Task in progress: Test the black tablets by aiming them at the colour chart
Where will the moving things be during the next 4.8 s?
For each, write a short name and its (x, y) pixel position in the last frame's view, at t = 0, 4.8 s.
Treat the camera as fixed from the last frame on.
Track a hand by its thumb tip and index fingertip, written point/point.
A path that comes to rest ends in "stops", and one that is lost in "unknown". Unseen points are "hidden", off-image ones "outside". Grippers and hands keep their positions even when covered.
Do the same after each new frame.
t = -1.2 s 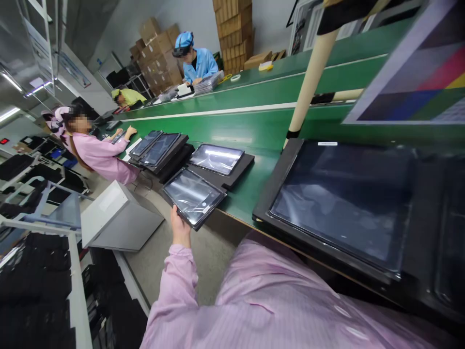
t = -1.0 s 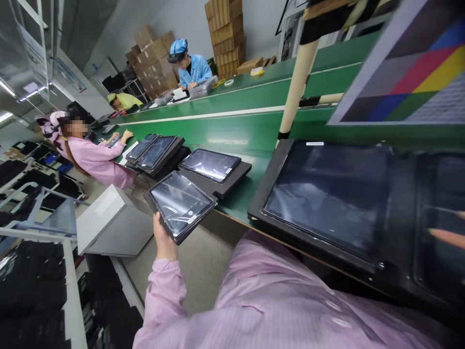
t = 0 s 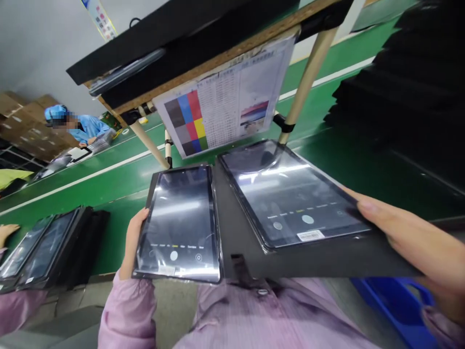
black tablet: (179, 223) (195, 208)
black tablet: (289, 194) (321, 201)
left hand: (148, 209)/(151, 209) (192, 254)/(171, 212)
right hand: (344, 198)/(321, 190) (336, 205)/(343, 168)

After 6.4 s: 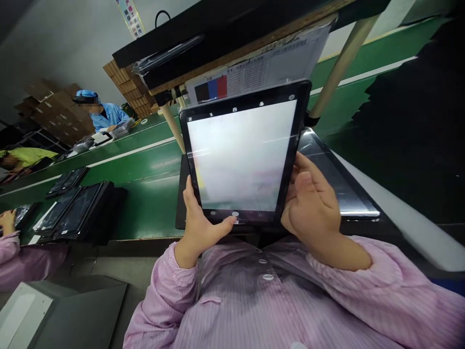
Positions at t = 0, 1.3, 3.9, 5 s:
black tablet: (242, 160) (228, 175) (184, 197) (184, 197)
black tablet: (336, 179) (336, 179) (252, 157) (242, 153)
left hand: (234, 214)/(188, 176) (187, 193)/(182, 178) (255, 217)/(198, 183) (259, 218)/(202, 180)
right hand: (296, 168)/(282, 153) (290, 166)/(296, 116) (352, 151)/(309, 176) (353, 148)/(305, 176)

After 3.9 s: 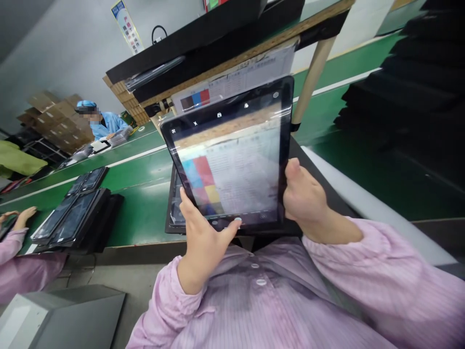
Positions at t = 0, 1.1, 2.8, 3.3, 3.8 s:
black tablet: (231, 163) (224, 159) (280, 181) (279, 187) (279, 187)
left hand: (236, 218)/(181, 188) (240, 219)/(184, 185) (236, 179)/(227, 166) (214, 196)/(213, 172) (189, 188)/(192, 182)
right hand: (299, 158)/(278, 179) (301, 155)/(275, 179) (408, 102)/(337, 96) (290, 158)/(267, 162) (313, 166)/(283, 161)

